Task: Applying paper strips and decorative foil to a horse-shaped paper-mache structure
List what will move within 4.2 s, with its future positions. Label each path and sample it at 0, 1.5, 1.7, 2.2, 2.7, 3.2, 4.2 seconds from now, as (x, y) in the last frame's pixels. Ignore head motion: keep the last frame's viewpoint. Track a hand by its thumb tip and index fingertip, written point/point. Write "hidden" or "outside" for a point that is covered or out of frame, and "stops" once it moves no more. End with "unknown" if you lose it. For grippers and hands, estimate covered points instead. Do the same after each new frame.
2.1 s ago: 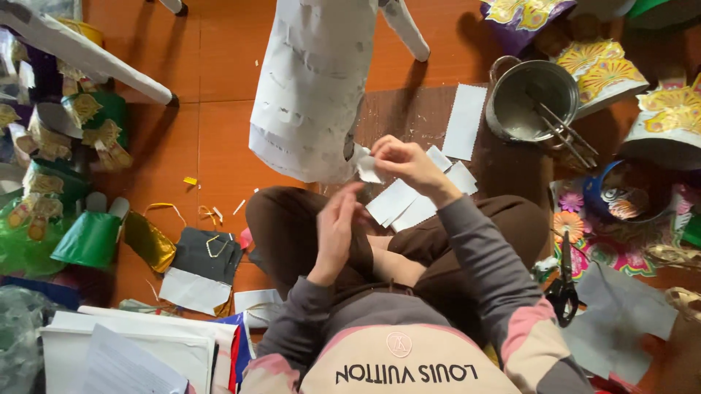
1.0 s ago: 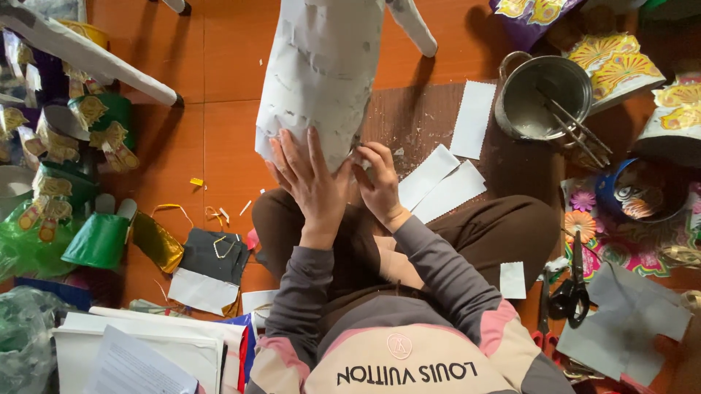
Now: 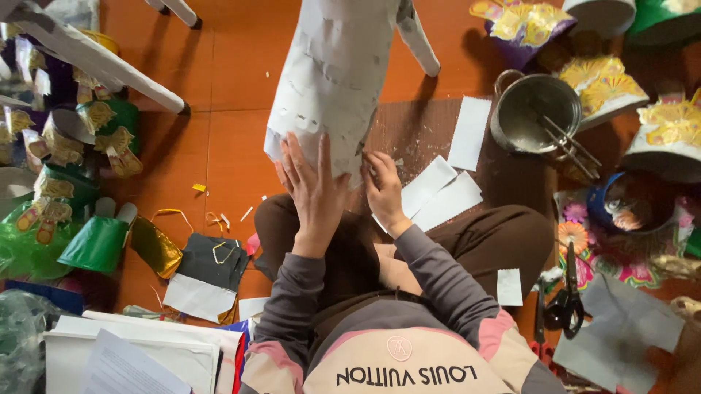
thin glue stick applicator: (571, 153) (571, 153) (560, 130) (525, 128) (500, 137) (400, 161) (418, 198)
white paper strip with serrated edge: (427, 186) (423, 185) (427, 188) (408, 179) (392, 171) (393, 182) (394, 177)
left hand: (345, 179)/(323, 136) (396, 210)/(381, 202) (401, 219)/(387, 213) (389, 213)/(386, 205) (390, 209)/(391, 197) (393, 215)/(395, 203) (394, 212)/(392, 211)
right hand: (364, 167)/(365, 153) (530, 179)/(527, 167) (552, 161)/(562, 148) (543, 163)/(540, 154) (512, 172)/(506, 158) (419, 184)/(409, 172) (433, 236)/(427, 212)

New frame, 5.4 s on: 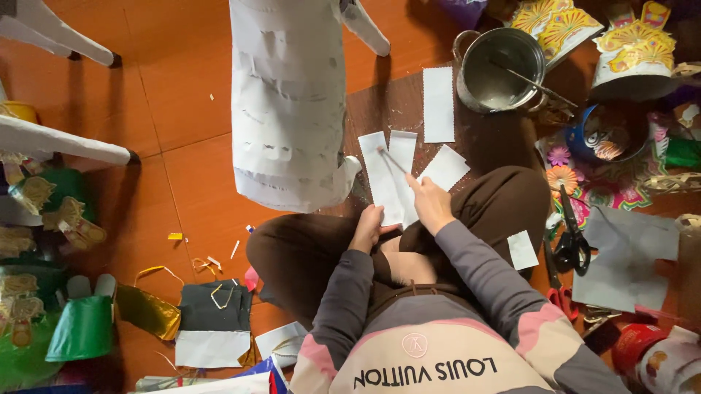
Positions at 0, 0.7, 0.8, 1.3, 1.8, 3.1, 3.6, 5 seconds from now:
white paper-mache horse with gold foil muzzle: (289, 88) (289, 88) (289, 88) (289, 88) (289, 88) (289, 88) (289, 88) (274, 37)
thin glue stick applicator: (396, 164) (473, 105) (503, 94) (532, 128) stops
white paper strip with serrated edge: (381, 177) (379, 171) (379, 167) (368, 88) outside outside outside outside
left hand: (383, 205)/(379, 205) (390, 210)/(387, 210) (395, 196)/(395, 197) (305, 135)/(286, 116) unknown
right hand: (419, 189)/(405, 176) (487, 139)/(476, 121) (522, 124)/(512, 115) (408, 114)/(407, 109) unknown

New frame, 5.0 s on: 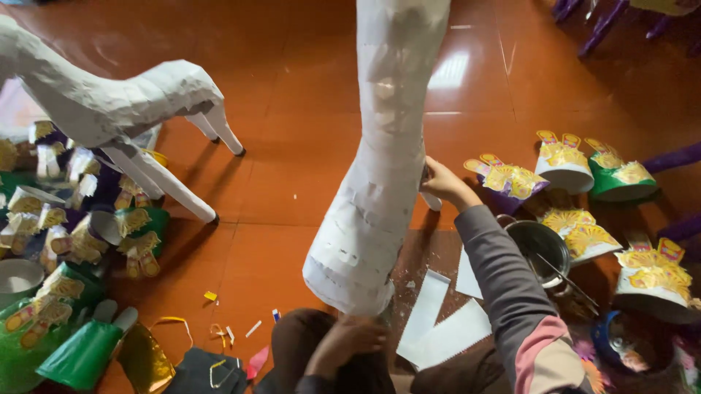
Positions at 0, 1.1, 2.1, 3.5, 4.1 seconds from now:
white paper-mache horse with gold foil muzzle: (378, 175) (429, 165) (425, 174) stops
left hand: (365, 322)/(386, 332) (379, 259)/(374, 239) (366, 224)/(352, 202) (413, 190)/(405, 197) (402, 214)/(401, 223)
right hand: (415, 188)/(407, 162) (412, 255)/(415, 243) (488, 211)/(479, 192) (442, 189)/(489, 148) (445, 230)/(493, 190)

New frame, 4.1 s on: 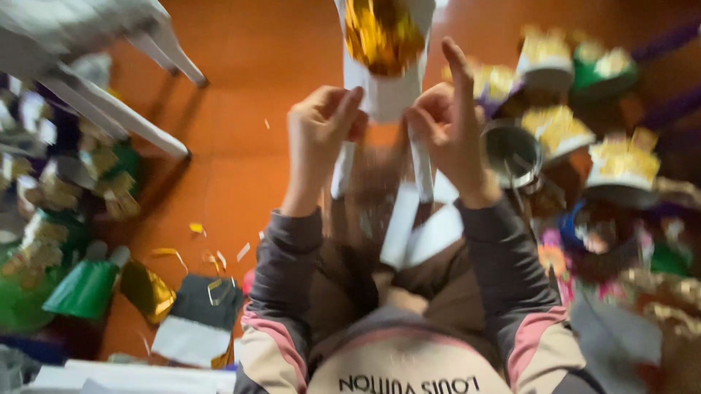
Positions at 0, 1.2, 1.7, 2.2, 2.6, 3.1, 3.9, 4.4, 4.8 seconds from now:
thin glue stick applicator: hidden (494, 159) (474, 180) (388, 189) (398, 232) (401, 261) (409, 195) (420, 197) (420, 226)
white paper strip with serrated edge: (400, 224) (383, 209) (387, 206) (388, 208) (392, 209) (389, 201) (389, 210) (391, 206) (393, 189)
left hand: (357, 93)/(360, 108) (377, 235)/(372, 230) (382, 229)/(381, 225) (385, 235)/(383, 227) (391, 243)/(394, 242) (384, 231)/(385, 234) (387, 231)/(386, 235) (389, 230)/(390, 232) (385, 195)/(391, 191)
right hand: (405, 107)/(451, 47) (501, 192)/(500, 179) (473, 212)/(471, 203) (411, 215)/(403, 202) (419, 257)/(413, 244) (411, 286)/(415, 279) (417, 221)/(413, 200) (427, 219)/(422, 200) (441, 257)/(438, 247)

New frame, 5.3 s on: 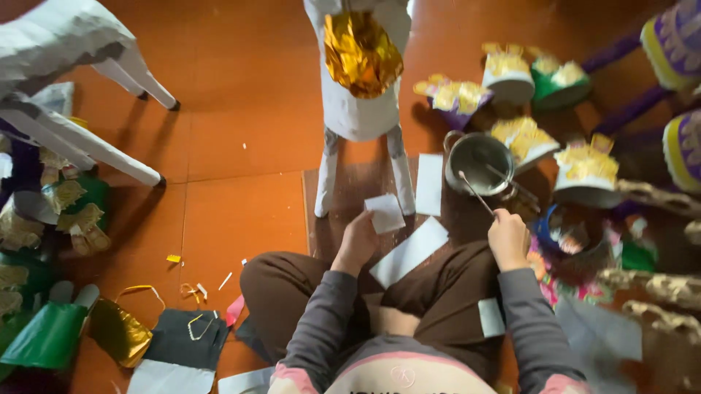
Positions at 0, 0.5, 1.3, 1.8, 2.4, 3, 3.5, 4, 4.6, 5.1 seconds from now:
white paper-mache horse with gold foil muzzle: (364, 93) (364, 93) (364, 93) (364, 93) (364, 93) (364, 93) (364, 93) (364, 76) (366, 106) (366, 106)
thin glue stick applicator: (479, 196) (498, 204) (498, 204) (498, 204) (498, 204) (498, 204) (498, 204) (498, 204) (500, 192) (501, 184)
white paper strip with serrated edge: (384, 212) (388, 205) outside outside outside outside outside outside hidden hidden
left hand: (371, 210)/(376, 208) (376, 206)/(387, 212) outside outside outside outside outside (294, 1)/outside (296, 169)/(296, 162) (397, 272)/(384, 268)
right hand: (497, 216)/(493, 214) (398, 214)/(395, 215) outside outside outside outside outside (445, 4)/outside (473, 180)/(477, 171) (510, 223)/(505, 208)

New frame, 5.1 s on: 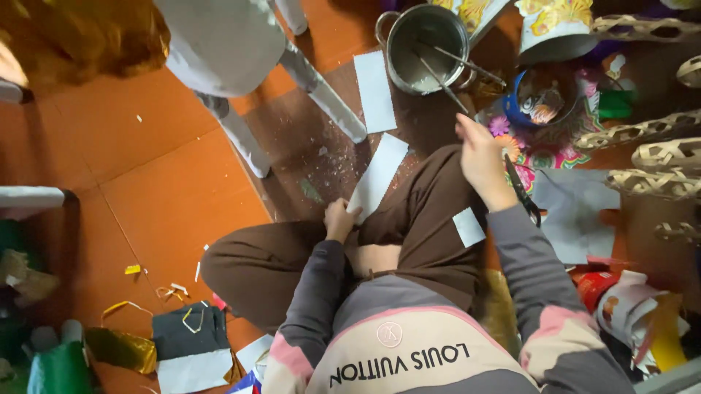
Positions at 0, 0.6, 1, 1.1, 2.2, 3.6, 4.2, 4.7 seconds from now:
thin glue stick applicator: (446, 88) (409, 82) (396, 101) (398, 99) (308, 156) (316, 161) (311, 161) (332, 152)
white paper strip with serrated edge: (376, 178) (378, 184) (363, 181) (351, 173) (309, 179) (311, 178) (316, 177) (316, 184)
left hand: (364, 209)/(350, 208) (347, 206)/(343, 198) (340, 196)/(340, 190) (333, 196)/(331, 193) (332, 199)/(329, 194) (327, 200)/(327, 199) (327, 197)/(326, 196) (355, 223)/(335, 210)
right hand: (464, 133)/(455, 117) (434, 120)/(428, 105) (404, 128)/(397, 119) (405, 128)/(397, 118) (339, 179)/(323, 166) (329, 177)/(324, 171) (329, 180)/(319, 170) (355, 182)/(344, 163)

